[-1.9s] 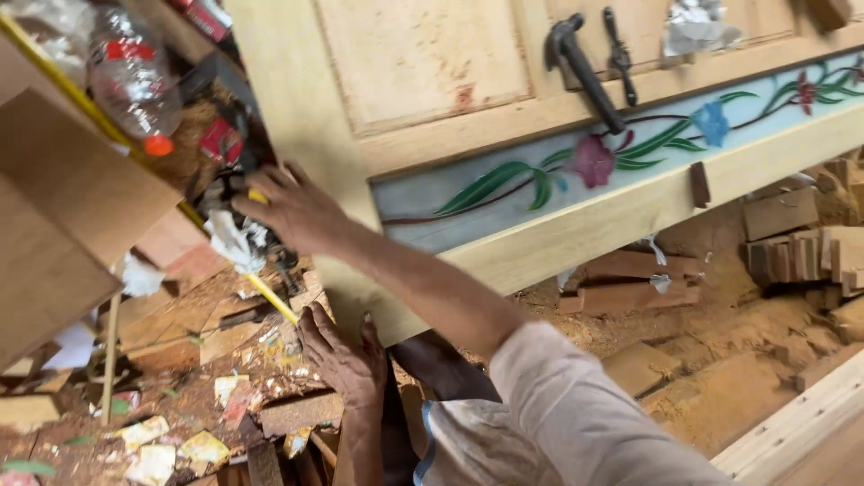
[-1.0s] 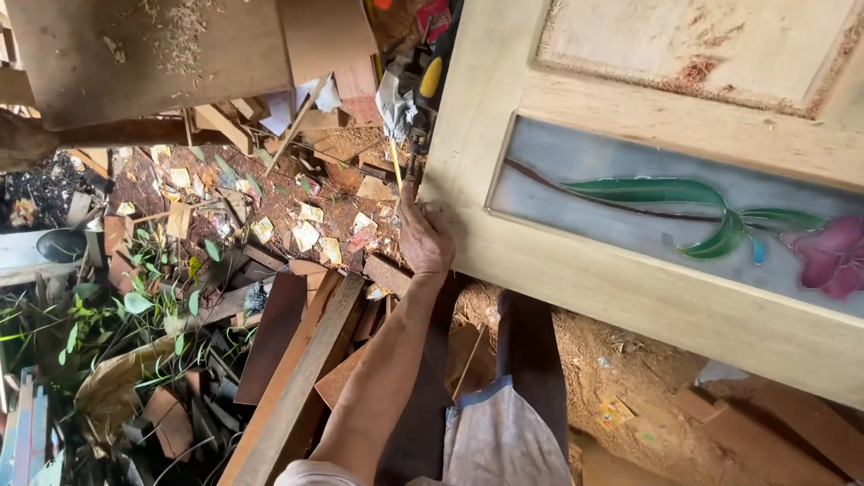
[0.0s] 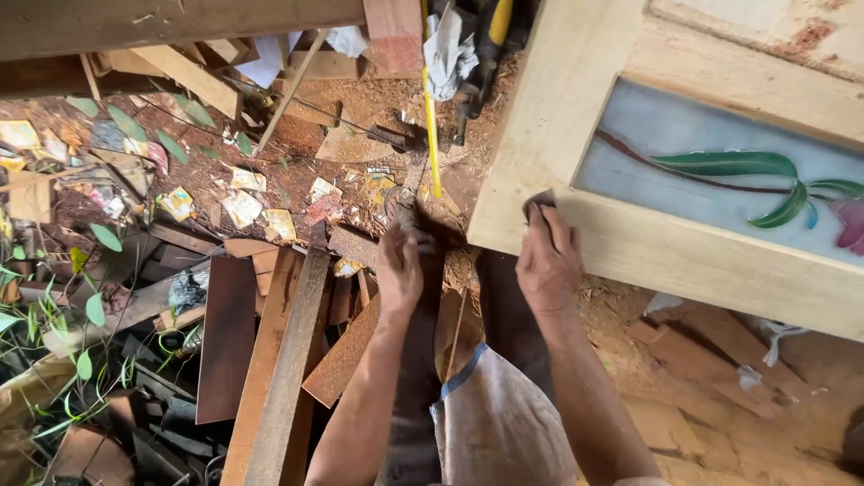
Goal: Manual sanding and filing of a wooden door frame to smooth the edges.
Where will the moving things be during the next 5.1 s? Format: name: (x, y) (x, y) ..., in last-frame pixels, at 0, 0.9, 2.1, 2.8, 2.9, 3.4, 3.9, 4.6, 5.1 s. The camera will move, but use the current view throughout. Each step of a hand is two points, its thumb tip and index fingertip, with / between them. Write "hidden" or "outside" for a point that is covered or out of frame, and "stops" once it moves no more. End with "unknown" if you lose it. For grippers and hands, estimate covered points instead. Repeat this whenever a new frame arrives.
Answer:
folded brown sandpaper: (540, 205) (513, 164) (550, 234) (504, 165) (515, 181) (550, 218) (533, 193) (518, 227) (520, 165)
left hand: (418, 235)/(406, 223) (415, 315)/(401, 315) (460, 325)/(445, 324) (463, 327)/(447, 324) (462, 327)/(446, 324) (456, 328)/(440, 325) (445, 332)/(412, 325) (408, 312)/(382, 297) (394, 303)/(371, 285)
right hand: (529, 231)/(531, 208) (493, 190)/(491, 175) (538, 276)/(525, 266) (497, 210)/(487, 196) (508, 226)/(494, 208) (533, 258)/(529, 236) (516, 223)/(509, 203) (495, 247)/(497, 231) (495, 173)/(489, 154)

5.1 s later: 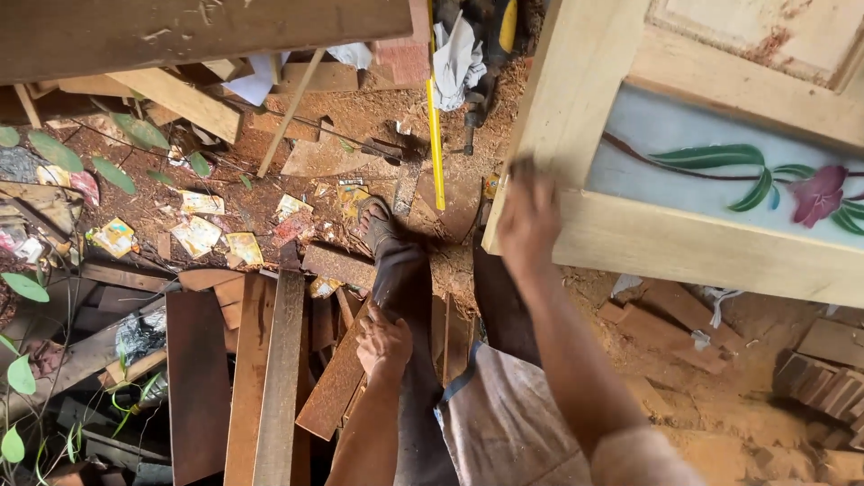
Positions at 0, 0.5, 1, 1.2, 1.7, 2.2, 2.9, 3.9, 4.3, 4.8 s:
folded brown sandpaper: (521, 170) (537, 113) (515, 186) (519, 139) (529, 108) (529, 129) (533, 166) (550, 144) (541, 206) (548, 192)
left hand: (396, 321)/(368, 305) (395, 322)/(367, 306) (404, 329)/(376, 312) (405, 331)/(377, 316) (404, 333)/(377, 315) (408, 335)/(378, 318) (408, 334)/(377, 314) stops
right hand: (517, 183)/(509, 164) (529, 140)/(535, 101) (510, 209)/(504, 181) (513, 156)/(504, 136) (527, 132)/(535, 92) (523, 152)/(519, 126) (530, 183)/(524, 161) (551, 169)/(551, 133) (530, 228)/(533, 213) (540, 214)/(535, 204)

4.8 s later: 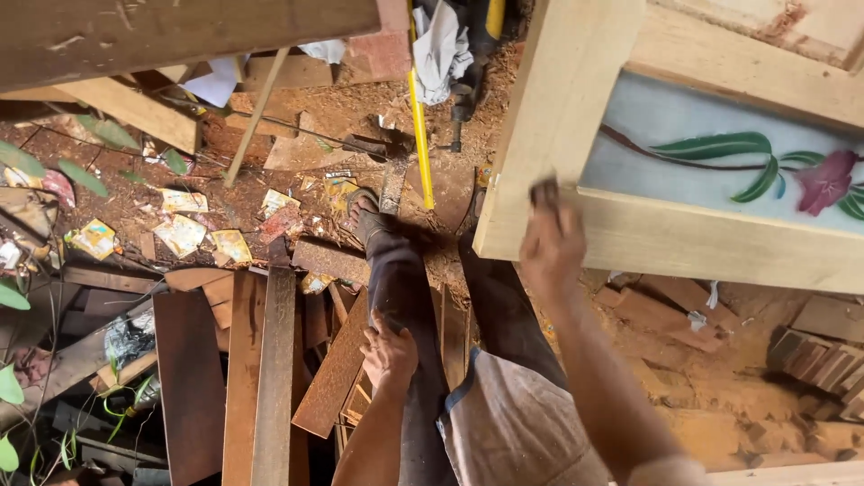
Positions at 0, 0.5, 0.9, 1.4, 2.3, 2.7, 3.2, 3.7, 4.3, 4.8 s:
folded brown sandpaper: (544, 193) (549, 147) (545, 204) (560, 161) (582, 157) (576, 187) (571, 217) (560, 167) (563, 126) (531, 182)
right hand: (535, 217)/(530, 205) (543, 171)/(543, 148) (534, 227)/(534, 208) (551, 181)/(549, 160) (571, 179)/(575, 159) (570, 208)/(569, 189) (563, 233)/(561, 222) (554, 186)/(546, 171) (554, 154)/(550, 138) (525, 205)/(516, 177)

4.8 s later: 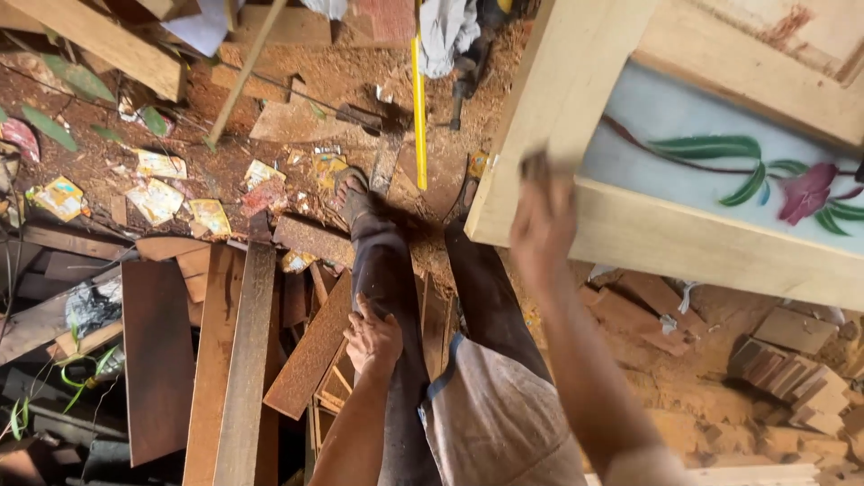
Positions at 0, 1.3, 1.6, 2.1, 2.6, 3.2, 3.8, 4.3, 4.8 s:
folded brown sandpaper: (535, 166) (504, 220) (486, 222) (690, 231) (706, 225) (569, 201) (818, 278) (814, 292) (779, 281)
left hand: (389, 318)/(357, 298) (395, 316)/(362, 298) (405, 315)/(370, 297) (425, 317)/(391, 300) (436, 313)/(402, 293) (434, 316)/(399, 297) (561, 316)/(555, 287) outside outside
right hand: (527, 189)/(519, 160) (491, 233)/(489, 222) (481, 242)/(476, 224) (676, 253)/(673, 233) (691, 245)/(695, 225) (560, 235)/(575, 206) (797, 282)/(808, 272) (801, 296)/(805, 293) (768, 293)/(784, 284)

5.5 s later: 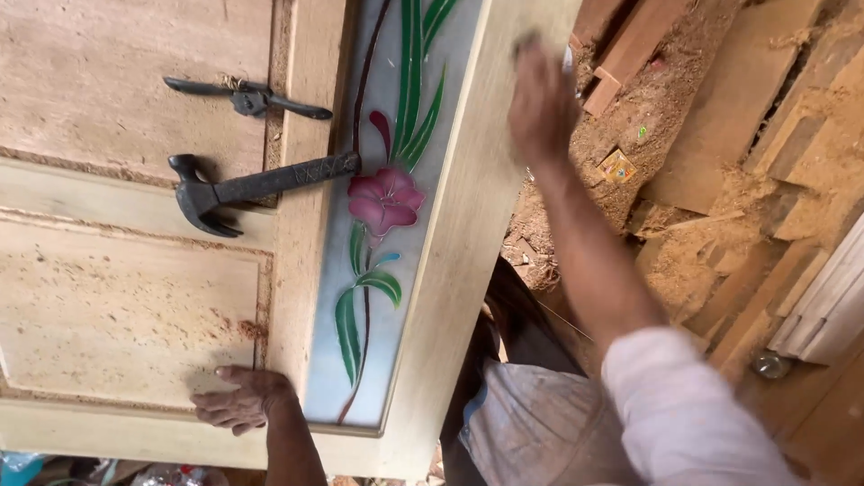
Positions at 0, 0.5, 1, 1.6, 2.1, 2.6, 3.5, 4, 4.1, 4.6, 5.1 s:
folded brown sandpaper: (527, 46) (466, 248) (472, 188) (431, 324) (400, 425) (428, 332) outside (375, 484) outside (329, 480) outside
left hand: (211, 374)/(189, 404) (211, 374)/(187, 406) (218, 383)/(199, 382) (209, 377)/(188, 403) (215, 367)/(188, 396) unknown
right hand: (524, 79)/(523, 55) (480, 256)/(471, 238) (478, 207)/(474, 185) outside/(541, 5) (415, 432)/(401, 417) (432, 350)/(429, 332) outside outside/(376, 481) outside (349, 484)/(345, 480) outside/(341, 485)

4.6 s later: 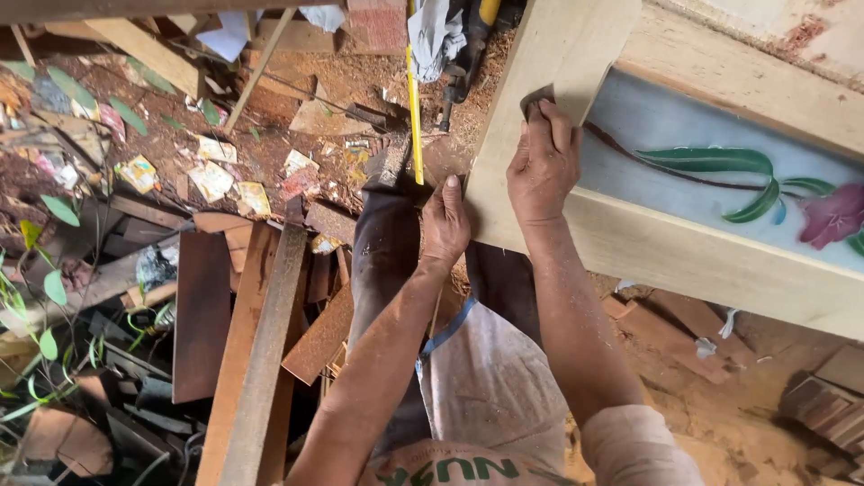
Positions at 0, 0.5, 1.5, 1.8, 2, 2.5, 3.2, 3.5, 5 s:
folded brown sandpaper: (537, 101) (553, 109) (533, 167) (537, 192) (560, 132) (582, 104) (548, 130) (517, 164) (510, 75)
left hand: (451, 177)/(466, 181) (454, 177)/(464, 173) (454, 176)/(463, 176) (455, 176)/(465, 176) (450, 177)/(466, 177) (454, 179)/(469, 184) (456, 174)/(469, 183) (453, 172)/(470, 185) (382, 261)/(356, 251)
right hand: (525, 136)/(524, 127) (539, 140)/(542, 127) (526, 182)/(528, 169) (528, 203)/(532, 189) (543, 161)/(547, 146) (583, 103)/(580, 88) (548, 155)/(540, 146) (517, 185)/(510, 174) (499, 115)/(496, 100)

